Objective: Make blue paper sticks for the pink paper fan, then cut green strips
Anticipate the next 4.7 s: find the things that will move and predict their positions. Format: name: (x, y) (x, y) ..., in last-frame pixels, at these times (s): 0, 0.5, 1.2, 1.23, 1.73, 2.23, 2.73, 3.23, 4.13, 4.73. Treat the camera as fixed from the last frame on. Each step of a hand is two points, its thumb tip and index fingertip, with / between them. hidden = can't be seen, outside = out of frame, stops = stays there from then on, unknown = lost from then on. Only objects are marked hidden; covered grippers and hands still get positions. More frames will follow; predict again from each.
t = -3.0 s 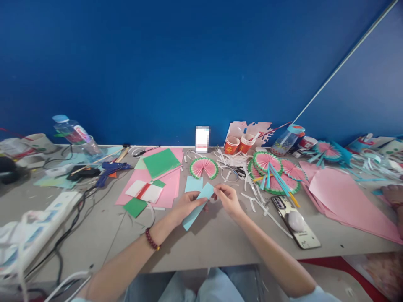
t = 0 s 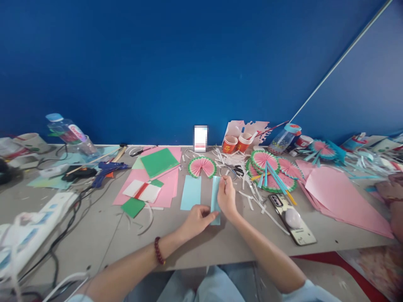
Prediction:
light blue folded paper strip: (215, 200) (218, 197) (216, 200) (215, 201) (215, 203) (213, 204) (211, 207) (210, 208) (209, 204) (206, 202)
left hand: (219, 212)/(209, 223) (221, 212)/(218, 228) unknown
right hand: (223, 180)/(219, 182) (226, 177)/(223, 179) (223, 179)/(219, 182) (222, 179)/(219, 182) (220, 181)/(217, 183) (218, 182)/(215, 184) (216, 184)/(213, 186) (214, 186)/(211, 187) (218, 183)/(216, 187) (208, 190)/(210, 192)

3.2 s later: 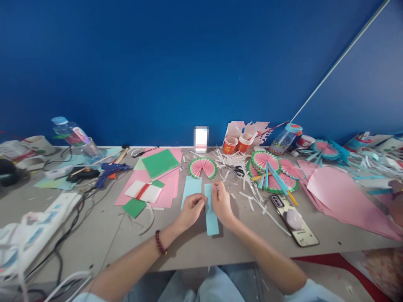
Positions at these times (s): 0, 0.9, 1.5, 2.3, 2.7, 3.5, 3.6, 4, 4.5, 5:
light blue folded paper strip: (211, 209) (210, 204) (206, 202) (206, 207) (205, 207) (204, 202) (204, 203) (204, 203) (214, 192) (216, 183)
left hand: (206, 198)/(203, 210) (210, 198)/(206, 208) (207, 196)/(207, 202) (206, 200)/(204, 210) (207, 199)/(205, 207) (206, 196)/(205, 203) (205, 196)/(205, 203) (205, 193)/(205, 201) (206, 198)/(205, 204) (199, 188)/(200, 192)
right hand: (214, 186)/(212, 188) (218, 183)/(217, 188) (208, 190)/(210, 193) (217, 182)/(216, 184) (214, 185)/(212, 186) (214, 182)/(211, 187) (215, 181)/(211, 187) (209, 188)/(209, 191) (220, 178)/(220, 182) (228, 175)/(229, 177)

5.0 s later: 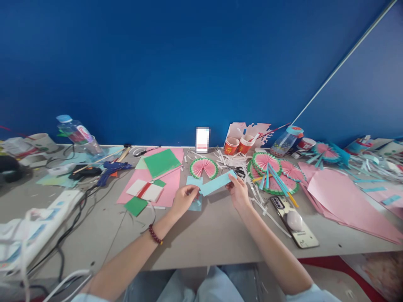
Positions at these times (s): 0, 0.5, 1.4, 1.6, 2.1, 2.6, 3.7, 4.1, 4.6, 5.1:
light blue folded paper strip: (217, 183) (207, 184) (206, 190) (199, 205) (196, 205) (198, 204) (200, 209) stops
left hand: (200, 188)/(201, 192) (199, 185)/(197, 185) (186, 177)/(193, 182) (199, 186)/(205, 195) (205, 198)/(208, 195) (208, 199)/(208, 195) (209, 199)/(209, 199) stops
right hand: (230, 175)/(230, 178) (221, 180)/(221, 177) (222, 186)/(221, 185) (216, 195)/(214, 195) (213, 194)/(209, 189) (213, 190)/(210, 192) (210, 190)/(209, 194) (210, 191)/(209, 192) (211, 191)/(209, 187) (210, 190)/(209, 192)

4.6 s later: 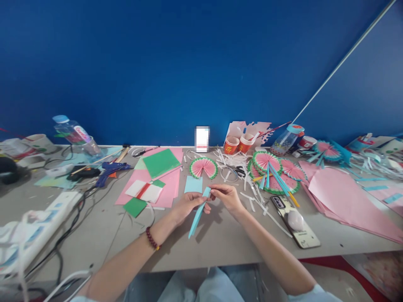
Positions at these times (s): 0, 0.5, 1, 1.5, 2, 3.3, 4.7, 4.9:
left hand: (206, 198)/(210, 203) (209, 197)/(210, 201) (204, 193)/(202, 193) (203, 192)/(202, 194) (203, 194)/(203, 197) (205, 194)/(201, 200) (212, 202)/(213, 205) (211, 204)/(214, 204)
right hand: (211, 191)/(209, 187) (210, 190)/(209, 192) (207, 191)/(206, 192) (207, 193)/(205, 187) (207, 194)/(205, 188) (206, 192)/(207, 195) (211, 188)/(213, 193) (212, 186)/(215, 192)

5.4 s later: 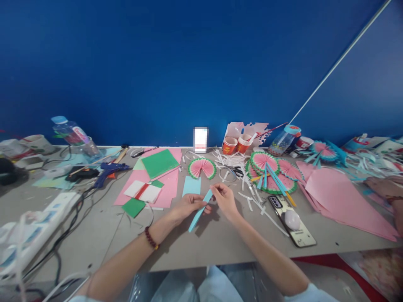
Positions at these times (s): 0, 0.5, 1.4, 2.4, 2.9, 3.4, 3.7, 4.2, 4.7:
light blue folded paper strip: (201, 210) (201, 210) (201, 208) (207, 203) (207, 202) stops
right hand: (211, 186)/(212, 192) (211, 187)/(211, 192) (204, 192)/(205, 200) (217, 180)/(211, 185) (216, 180)/(210, 185) (205, 193)/(208, 200) (208, 188)/(208, 197) (215, 182)/(209, 185) (204, 195)/(203, 196)

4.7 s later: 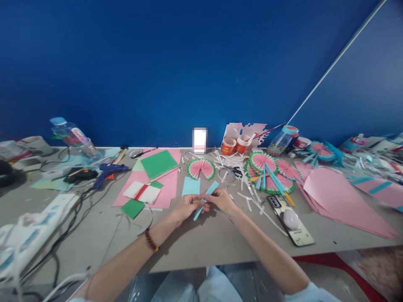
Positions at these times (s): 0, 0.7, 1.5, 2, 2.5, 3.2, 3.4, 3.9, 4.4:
light blue folded paper strip: (206, 200) (207, 199) (210, 194) (208, 194) (212, 191) (211, 191) (216, 188) stops
left hand: (208, 202)/(208, 202) (208, 202)/(202, 187) (209, 199)/(205, 189) (207, 199)/(203, 186) (206, 198)/(206, 196) (205, 196)/(204, 202) (205, 196)/(205, 198) (205, 195)/(204, 201) (205, 195)/(202, 200)
right hand: (203, 196)/(202, 196) (203, 197)/(202, 196) (207, 191)/(208, 195) (205, 193)/(205, 196) (205, 192)/(207, 197) (203, 194)/(203, 199) (206, 191)/(207, 195) (207, 188)/(210, 195) (216, 181)/(219, 186)

